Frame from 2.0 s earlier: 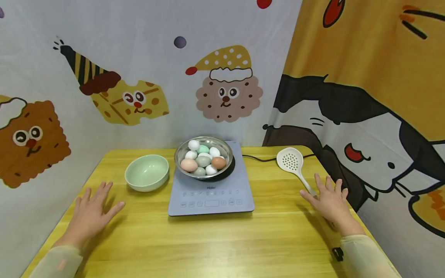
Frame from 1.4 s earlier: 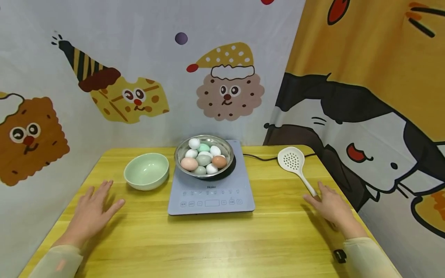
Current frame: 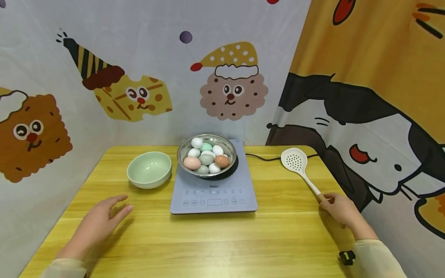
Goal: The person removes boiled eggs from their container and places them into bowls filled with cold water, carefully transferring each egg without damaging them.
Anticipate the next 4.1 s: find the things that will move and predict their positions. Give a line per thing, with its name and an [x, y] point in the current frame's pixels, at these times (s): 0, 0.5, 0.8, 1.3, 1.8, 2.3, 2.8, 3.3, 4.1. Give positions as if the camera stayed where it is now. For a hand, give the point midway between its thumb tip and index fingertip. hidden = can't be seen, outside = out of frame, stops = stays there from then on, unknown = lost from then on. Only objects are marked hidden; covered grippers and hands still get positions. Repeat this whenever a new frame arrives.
white slotted spoon with wooden handle: [309, 181] [316, 177] [318, 175] [321, 172] [286, 153] [242, 152] [227, 160] [228, 162] [206, 158]
pale pink egg: [193, 163] [193, 163] [193, 163] [193, 163] [193, 163] [193, 163] [193, 163] [190, 160] [166, 150]
left hand: [130, 203] [132, 206] [127, 197] [123, 176] [132, 176] stops
right hand: [325, 200] [348, 190] [342, 180] [345, 174] [310, 154] [261, 156] [240, 165] [246, 157] [228, 154]

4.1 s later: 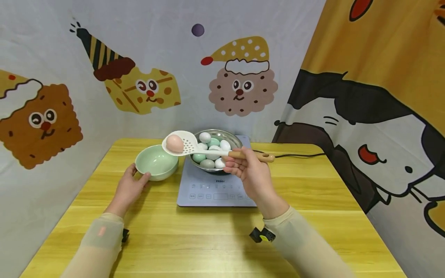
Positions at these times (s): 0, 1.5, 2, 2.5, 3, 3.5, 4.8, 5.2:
white slotted spoon with wooden handle: [216, 153] [187, 161] [251, 140] [237, 134] [229, 136] [229, 146] [239, 158] [222, 150]
pale pink egg: [175, 144] [152, 166] [159, 158] stops
white egg: [204, 137] [204, 137] [204, 137] [204, 137] [197, 140] [194, 148] [201, 155] [186, 145]
right hand: [237, 149] [197, 165] [264, 147] [250, 142] [241, 142] [242, 152] [260, 155] [244, 150]

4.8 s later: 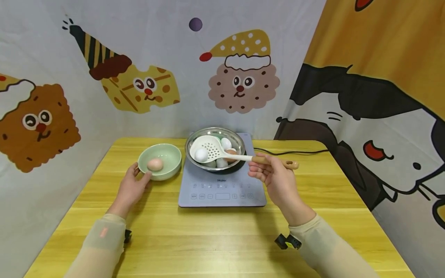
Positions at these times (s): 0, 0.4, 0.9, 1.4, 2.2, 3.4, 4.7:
white slotted spoon with wooden handle: [240, 158] [223, 150] [196, 158] [188, 158] [264, 141] [265, 131] [264, 134]
white egg: [201, 155] [185, 145] [163, 156] [156, 161] stops
right hand: [261, 154] [245, 149] [210, 157] [200, 163] [283, 147] [288, 124] [288, 131]

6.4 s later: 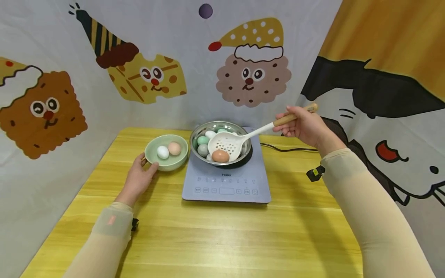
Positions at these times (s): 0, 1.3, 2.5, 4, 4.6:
white slotted spoon with wooden handle: [261, 130] [217, 143] [185, 155] [256, 152] [253, 144]
brown egg: [220, 156] [172, 135] [158, 161] stops
right hand: [282, 112] [244, 137] [193, 173] [274, 161] [279, 138]

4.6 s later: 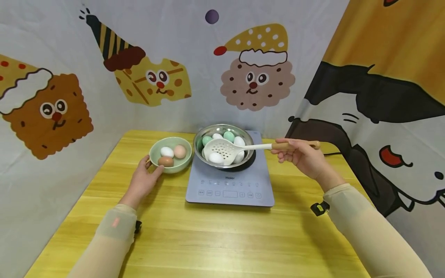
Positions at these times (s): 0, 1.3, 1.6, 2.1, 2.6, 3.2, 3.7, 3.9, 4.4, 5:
white slotted spoon with wooden handle: [257, 147] [225, 148] [204, 149] [187, 158] [190, 150] [236, 155] [221, 167] [224, 166] [230, 169] [250, 158]
white egg: [216, 158] [183, 140] [167, 142] [155, 153] [162, 159] stops
right hand: [283, 141] [254, 140] [229, 144] [203, 153] [201, 155] [247, 170] [223, 190] [227, 189] [236, 186] [272, 155]

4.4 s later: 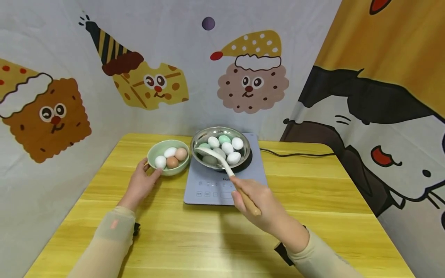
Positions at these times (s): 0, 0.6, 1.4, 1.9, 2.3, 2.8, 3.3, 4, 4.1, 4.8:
white slotted spoon with wooden handle: [227, 168] [247, 158] [243, 154] [207, 156] [193, 162] [192, 162] [244, 148] [242, 159] [243, 160] [248, 157]
grey-green egg: [210, 160] [205, 156] [201, 145] [169, 145] [163, 156] [165, 165] stops
right hand: [233, 185] [268, 155] [266, 152] [230, 153] [208, 162] [201, 173] [253, 163] [253, 173] [254, 174] [272, 155]

